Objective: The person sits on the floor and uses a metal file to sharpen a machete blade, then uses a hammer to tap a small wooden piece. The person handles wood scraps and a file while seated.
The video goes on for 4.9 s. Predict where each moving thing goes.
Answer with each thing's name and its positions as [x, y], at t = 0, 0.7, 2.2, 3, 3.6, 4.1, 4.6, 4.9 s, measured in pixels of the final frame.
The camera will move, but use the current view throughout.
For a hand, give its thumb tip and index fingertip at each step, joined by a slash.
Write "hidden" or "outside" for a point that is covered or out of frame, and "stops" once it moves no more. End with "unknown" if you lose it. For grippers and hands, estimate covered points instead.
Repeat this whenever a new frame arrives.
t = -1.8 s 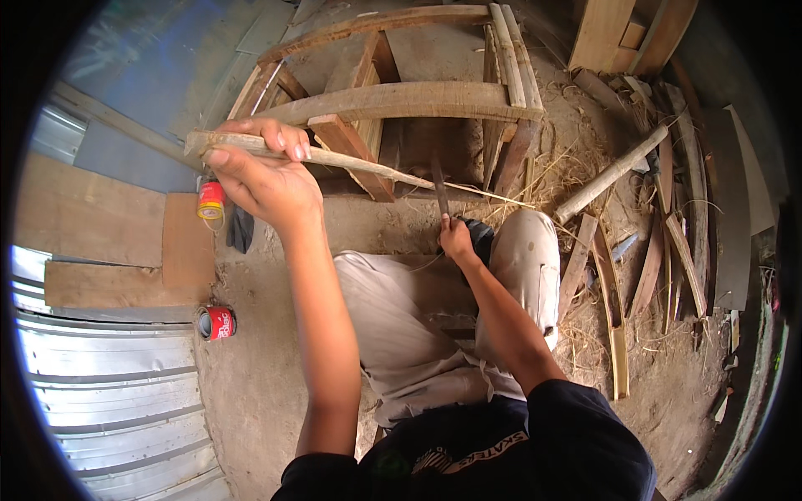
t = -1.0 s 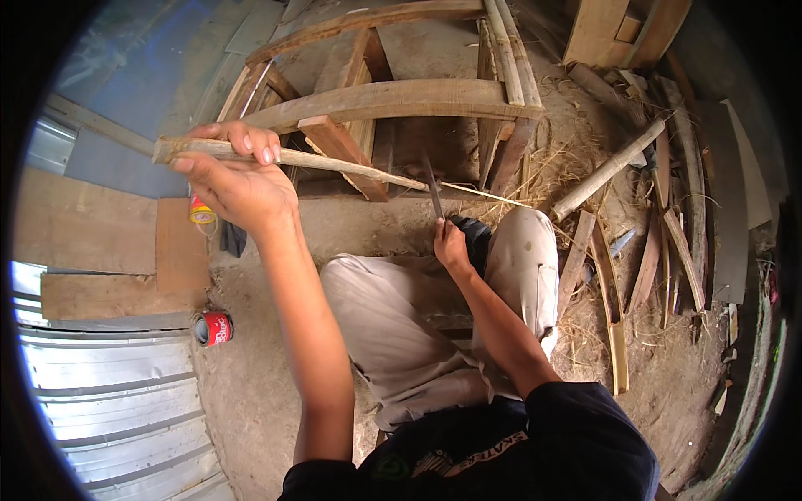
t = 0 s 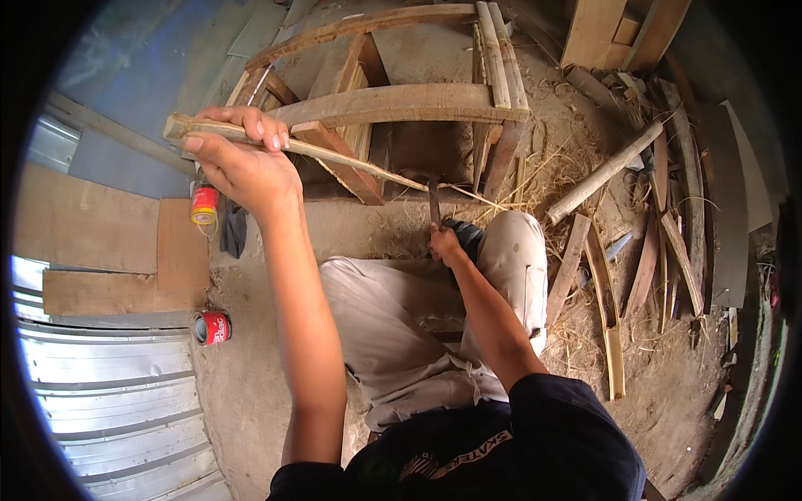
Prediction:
long bamboo strip: [332, 155] [351, 139] [359, 136] [364, 154] [354, 161] [352, 159] [372, 129] [353, 116]
steel machete blade: [434, 203] [415, 178] [448, 206] [423, 183] [444, 205] [423, 188] [448, 209] [452, 212]
left hand: [175, 143]/[229, 114] [182, 106]/[234, 85] [192, 91]/[247, 70] [165, 142]/[233, 103] [164, 165]/[232, 124] [162, 162]/[231, 122] [186, 94]/[272, 73] [208, 62]/[294, 50]
right hand: [433, 225]/[433, 233] [425, 219]/[430, 225] [437, 220]/[435, 236] [428, 215]/[431, 229] [435, 225]/[439, 230] [438, 230]/[440, 236] [446, 228]/[452, 240] [456, 232]/[460, 249]

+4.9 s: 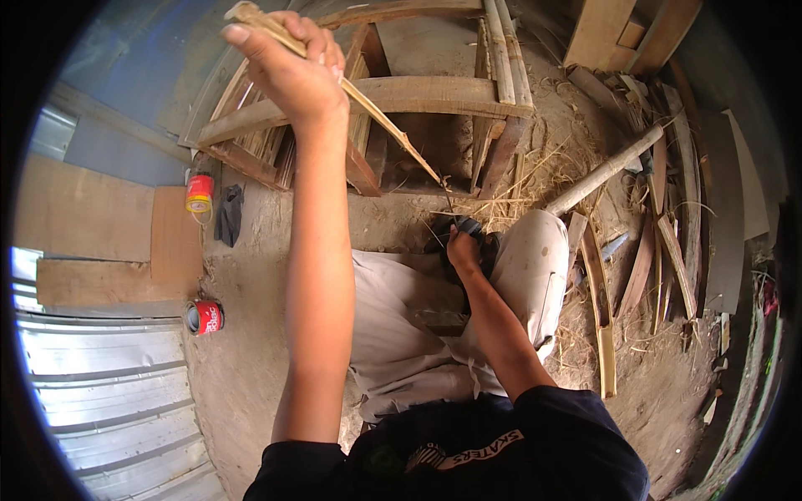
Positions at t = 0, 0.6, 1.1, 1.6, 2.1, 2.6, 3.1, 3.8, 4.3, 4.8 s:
long bamboo strip: [363, 101] [345, 118] [339, 119] [329, 112] [317, 153] [301, 209] [346, 225] stops
steel machete blade: [450, 205] [451, 202] [449, 205] [452, 205] [446, 204] [458, 242] [530, 262] [522, 284] [508, 274] [515, 252]
split wooden machete handle: hidden hidden hidden hidden hidden [415, 166] [415, 166] [424, 162] [431, 160] [456, 246]
left hand: [215, 41]/[303, 33] [231, 40]/[301, 40] [224, 43]/[293, 39] [196, 71]/[280, 52] [158, 160]/[220, 129] [188, 219]/[210, 205] [347, 206]/[350, 212] [433, 180]/[432, 166] [435, 167]/[429, 162] [463, 257]/[461, 243]
right hand: [453, 225]/[456, 243] [457, 223]/[460, 242] [453, 221]/[454, 253] [454, 223]/[456, 248] [448, 222]/[448, 249] [476, 262]/[475, 292] [537, 293]/[526, 318] [519, 342]/[500, 342] [515, 322]/[499, 325] [491, 304]/[498, 282]

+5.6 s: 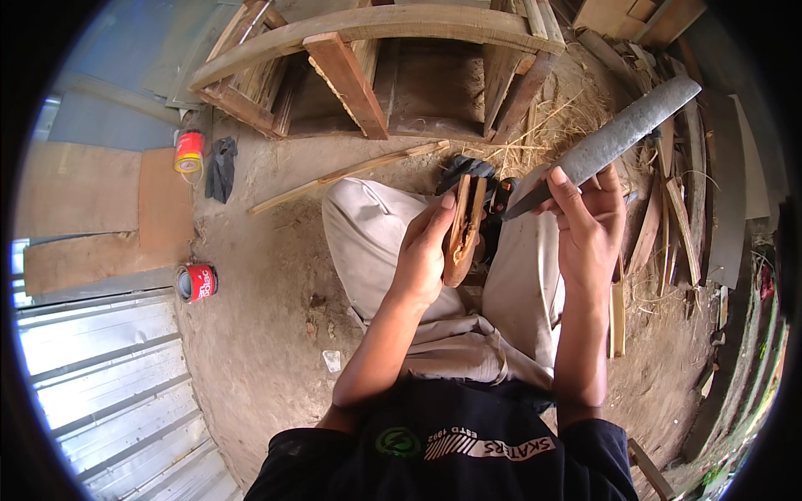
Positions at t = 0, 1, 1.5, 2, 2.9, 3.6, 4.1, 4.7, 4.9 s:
steel machete blade: [608, 142] [506, 116] [469, 142] [467, 114] [633, 164] [627, 165] [629, 174] [604, 128] [562, 120]
split wooden machete handle: [464, 232] [467, 249] [466, 248] [464, 226] [451, 227] [445, 222] [444, 221] [457, 228] [450, 248]
left hand: [442, 195]/[473, 201] [456, 207]/[481, 214] [459, 206]/[477, 218] [468, 239]/[459, 202] [452, 238]/[428, 209] [447, 242]/[420, 213] [446, 243]/[421, 211] [464, 225]/[458, 191] [465, 218]/[464, 202]
right hand: [557, 172]/[567, 157] [490, 169]/[506, 171] [490, 169]/[504, 150] [496, 179]/[488, 150] [575, 186]/[600, 149] [549, 193]/[580, 157] [533, 207]/[552, 181] [537, 172]/[543, 157] [519, 159]/[519, 152]

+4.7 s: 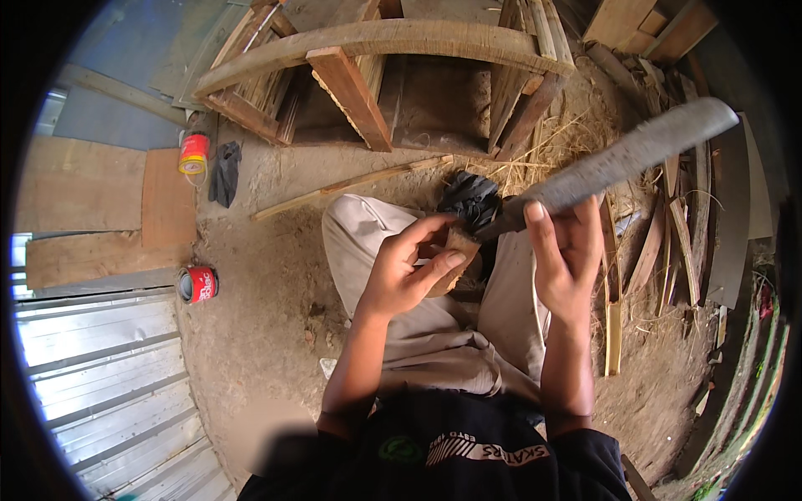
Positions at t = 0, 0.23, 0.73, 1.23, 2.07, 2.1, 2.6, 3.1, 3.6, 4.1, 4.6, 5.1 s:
steel machete blade: [608, 165] [566, 151] [590, 193] [508, 238] [515, 232] [518, 232] [494, 164] [483, 164] [478, 161] [428, 146] [421, 137] [480, 159]
split wooden machete handle: [452, 259] [445, 277] [407, 228] [398, 220] [432, 239] [434, 236] [442, 271] [438, 279] [433, 287] [427, 294] [428, 302] [449, 295]
left hand: [460, 255]/[455, 220] [461, 247]/[462, 230] [370, 197]/[387, 186] [321, 235]/[368, 201] [393, 217]/[412, 204] [385, 217]/[412, 203] [422, 187]/[488, 226] [414, 184]/[486, 243] [474, 263]/[470, 262] [422, 262]/[462, 260] [379, 254]/[464, 254] [488, 262]/[495, 248]
right hand: [535, 208]/[542, 193] [519, 191]/[520, 182] [549, 201]/[551, 193] [481, 236]/[485, 230] [486, 232]/[484, 217] [488, 231]/[485, 218] [480, 213]/[478, 217] [475, 212]/[460, 204] [468, 209]/[454, 198] [427, 211]/[427, 204] [422, 216]/[431, 211] [472, 196]/[467, 199]

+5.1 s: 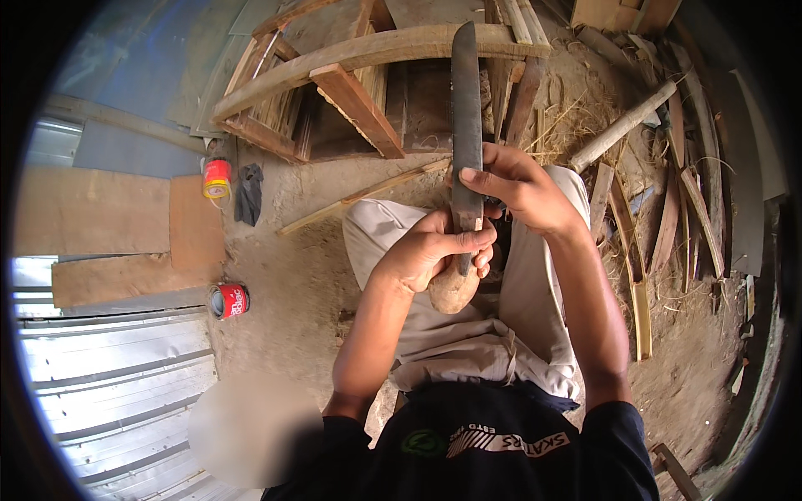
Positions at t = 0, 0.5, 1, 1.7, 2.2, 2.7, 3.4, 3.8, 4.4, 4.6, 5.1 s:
steel machete blade: [467, 140] [481, 124] [505, 123] [484, 136] [471, 140] [402, 139] [443, 74] [451, 71] [466, 43] [469, 43] [479, 31]
split wooden machete handle: [456, 269] [455, 261] [464, 234] [460, 276] [452, 273] [439, 279] [430, 267] [436, 249] [449, 214] [449, 213] [453, 201]
left hand: [488, 233]/[495, 222] [491, 233]/[480, 225] [495, 243]/[486, 213] [504, 250]/[507, 229] [489, 241]/[494, 221] [431, 259]/[452, 236] [378, 255]/[440, 243] [469, 268]/[457, 244] [491, 229]/[467, 224] [492, 221]/[470, 221] [502, 209]/[478, 207]
right hand: [465, 174]/[462, 179] [472, 181]/[468, 176] [484, 199]/[472, 192] [478, 175]/[481, 186] [466, 170]/[469, 179] [412, 174]/[430, 182] [440, 77]/[457, 109] [450, 97]/[469, 127] [452, 103]/[485, 124] [456, 102]/[483, 122] [462, 101]/[481, 113]

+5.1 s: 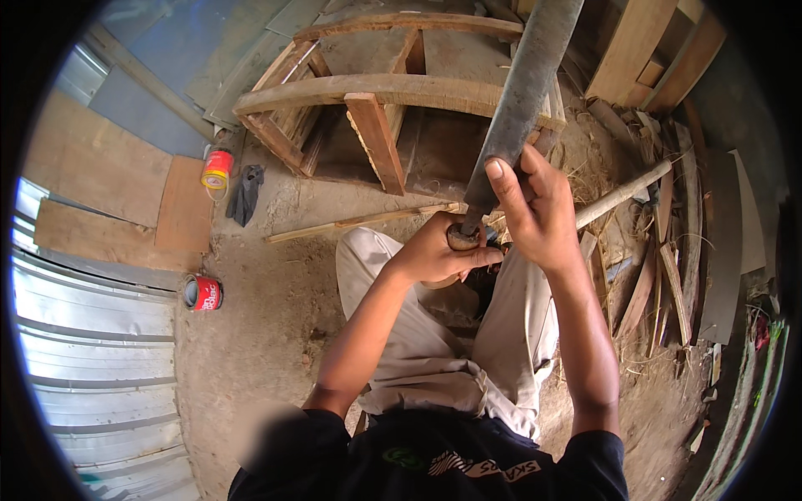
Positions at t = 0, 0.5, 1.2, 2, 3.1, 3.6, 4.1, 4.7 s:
steel machete blade: [518, 106] [514, 89] [532, 145] [565, 252] [561, 296] [551, 291] [558, 290] [587, 293]
split wooden machete handle: [456, 245] [467, 219] [467, 252] [500, 334] [553, 295] [571, 268] [559, 249] [529, 240]
left hand: [498, 260]/[476, 255] [511, 233]/[489, 228] [504, 258]/[489, 263] [539, 330]/[528, 333] [558, 271]/[562, 282] [578, 223]/[572, 250] [551, 201]/[559, 228] [518, 213]/[519, 220]
right hand: [490, 164]/[501, 176] [496, 131]/[512, 150] [501, 192]/[513, 207] [550, 273]/[545, 283] [559, 291]/[553, 291] [558, 283]/[551, 285] [564, 282]/[559, 290] [584, 280]/[579, 284]

